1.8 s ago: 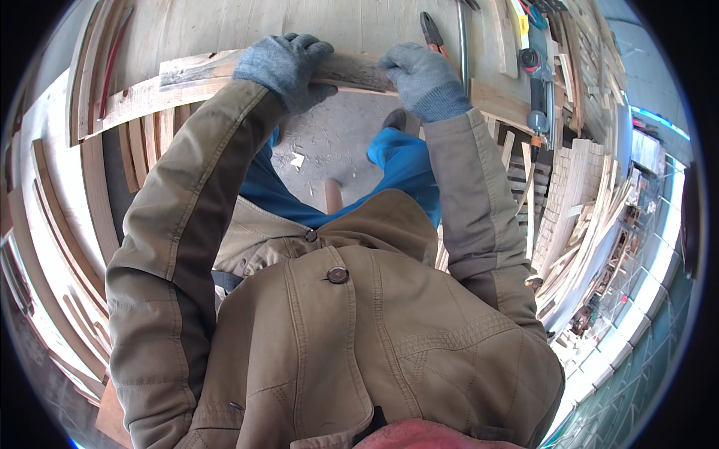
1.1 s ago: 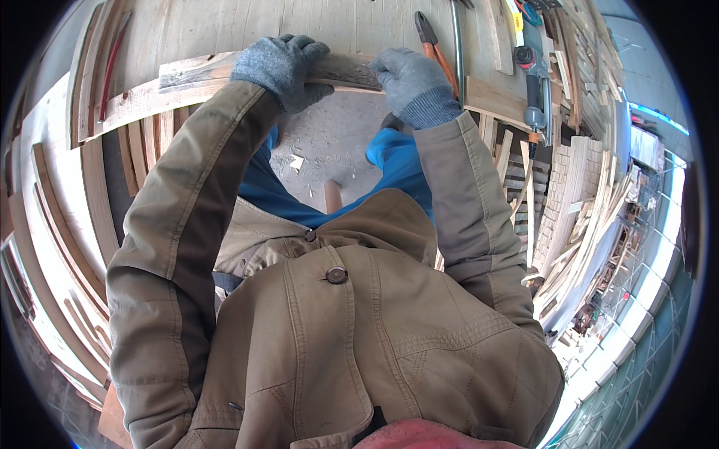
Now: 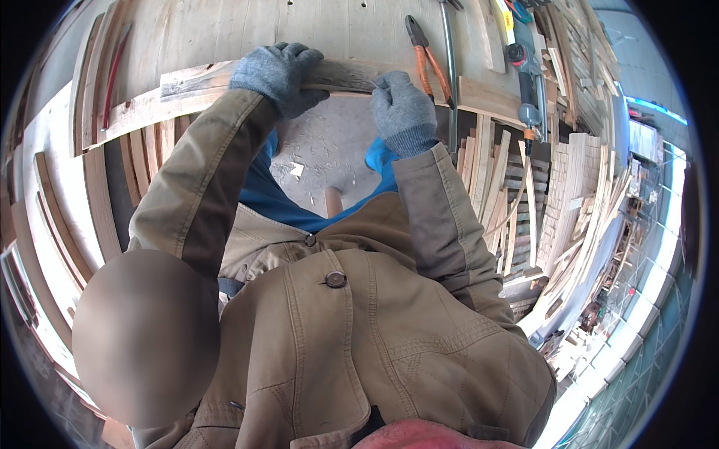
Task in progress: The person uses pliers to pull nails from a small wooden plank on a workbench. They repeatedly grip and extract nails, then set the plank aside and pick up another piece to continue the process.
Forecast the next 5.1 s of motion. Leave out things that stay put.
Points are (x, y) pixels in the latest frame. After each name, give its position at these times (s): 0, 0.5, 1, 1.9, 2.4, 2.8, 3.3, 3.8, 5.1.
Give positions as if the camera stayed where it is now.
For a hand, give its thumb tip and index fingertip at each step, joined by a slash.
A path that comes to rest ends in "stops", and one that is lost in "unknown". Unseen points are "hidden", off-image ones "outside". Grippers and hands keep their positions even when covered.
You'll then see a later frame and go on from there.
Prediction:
thin metal pick: (373, 83) (371, 81) (373, 80) (365, 79) (367, 81) (370, 80) (371, 82) (365, 81) (359, 77)
right hand: (376, 87)/(381, 84) (377, 83)/(380, 83) (377, 84)/(380, 84) (370, 77)/(376, 79) (366, 84)/(373, 82) (368, 84)/(374, 81) (375, 87)/(378, 85) (366, 85)/(371, 85) (357, 80)/(365, 77)

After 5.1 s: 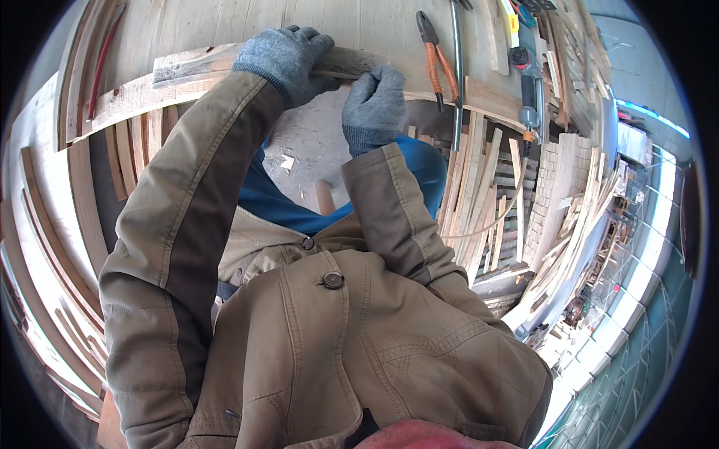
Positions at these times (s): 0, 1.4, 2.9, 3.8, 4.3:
thin metal pick: (368, 71) (385, 78) stops
right hand: (366, 74)/(374, 71) (384, 89)/(391, 91) (380, 91)/(379, 96) (386, 93)/(384, 90) (385, 89)/(386, 88)

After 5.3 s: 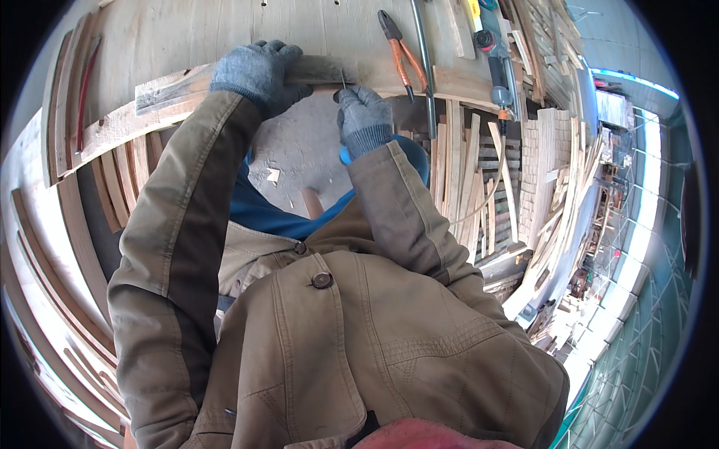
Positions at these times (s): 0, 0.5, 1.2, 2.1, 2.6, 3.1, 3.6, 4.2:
orange-handled pliers: (397, 43) (397, 43) (397, 43) (397, 43) (397, 43) (392, 42) (381, 52) (455, 93)
thin metal pick: (344, 80) (342, 79) (343, 80) hidden hidden hidden hidden (441, 40)
left hand: (302, 88)/(291, 50) (301, 88)/(290, 51) (303, 89)/(292, 52) (297, 91)/(287, 53) (296, 92)/(288, 54) (295, 89)/(292, 53) (290, 91)/(298, 52) (287, 80)/(293, 45)
right hand: (340, 92)/(336, 97) (338, 91)/(333, 99) (331, 89)/(322, 98) (437, 48)/(443, 52) (408, 54)/(431, 48) (380, 59)/(400, 54) (387, 64)/(393, 57) (426, 94)/(427, 89)

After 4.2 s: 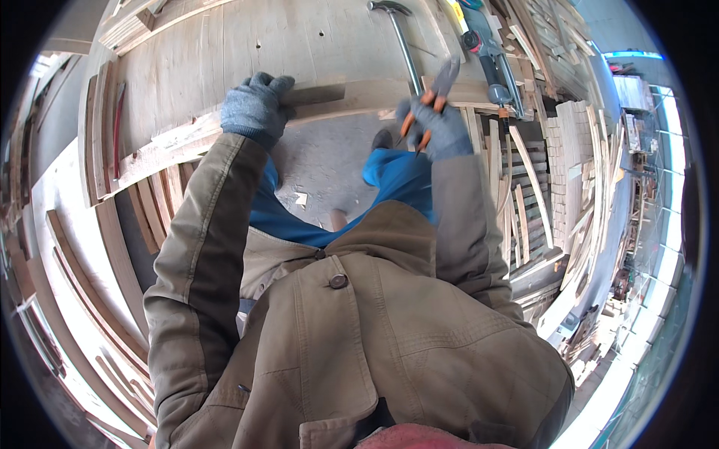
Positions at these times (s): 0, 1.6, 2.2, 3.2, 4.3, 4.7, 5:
orange-handled pliers: (435, 99) (330, 145) (333, 144) (336, 144) (341, 150) (349, 142) (348, 139)
left hand: (288, 111)/(288, 80) (271, 115)/(261, 99) (271, 115)/(261, 100) (272, 116)/(262, 105) (274, 119)/(256, 111) (275, 115)/(256, 109) (276, 112)/(257, 103)
right hand: (415, 105)/(417, 100) (315, 188)/(306, 183) (314, 183)/(310, 191) (318, 174)/(314, 188) (335, 181)/(333, 173) (346, 171)/(348, 167) (344, 170)/(343, 170)

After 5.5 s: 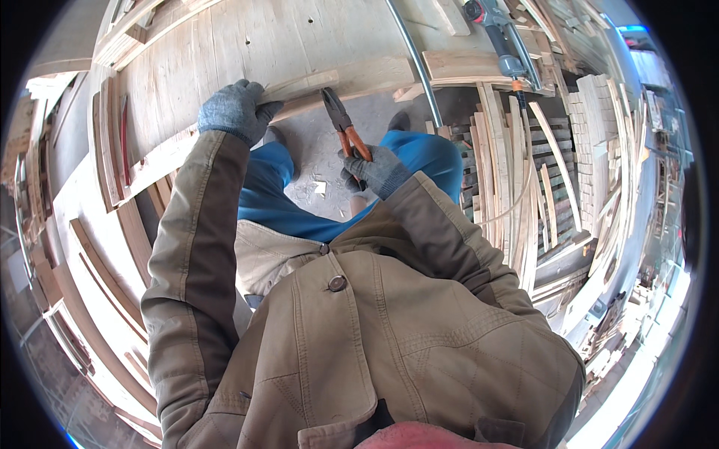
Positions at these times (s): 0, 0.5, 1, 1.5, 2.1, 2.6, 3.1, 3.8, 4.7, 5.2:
orange-handled pliers: (345, 128) (332, 131) (340, 132) (358, 116) (348, 125) (337, 128) (347, 126) (356, 147) (359, 133) (358, 147)
right hand: (342, 160)/(340, 161) (321, 161)/(322, 172) (334, 162)/(334, 165) (369, 135)/(372, 127) (349, 154)/(347, 152) (330, 160)/(325, 167) (346, 152)/(345, 156) (360, 180)/(359, 172) (358, 166)/(359, 164) (361, 179)/(361, 179)

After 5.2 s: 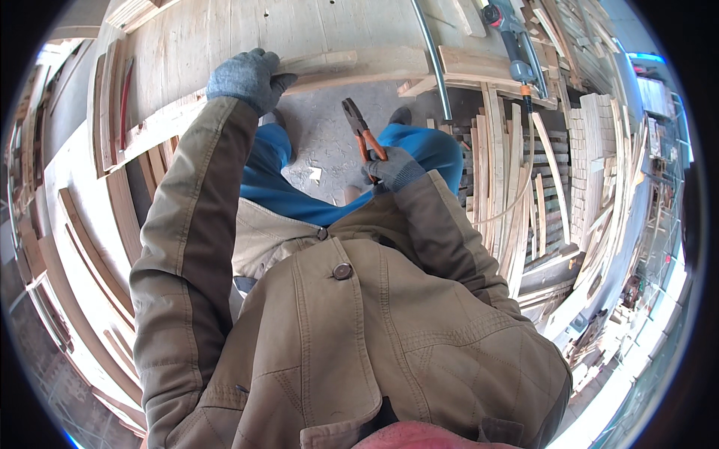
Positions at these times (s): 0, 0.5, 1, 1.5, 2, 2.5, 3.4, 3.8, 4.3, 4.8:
orange-handled pliers: (363, 132) (349, 133) (346, 112) (344, 106) (343, 106) (345, 107) (344, 109) (347, 113) (332, 152) (357, 144)
right hand: (363, 165)/(362, 165) (356, 171)/(344, 174) (347, 154)/(336, 155) (342, 145)/(330, 149) (344, 148)/(328, 149) (345, 145)/(328, 148) (336, 143)/(328, 151) (336, 149)/(333, 151) (337, 177)/(339, 169) (352, 179)/(352, 168)

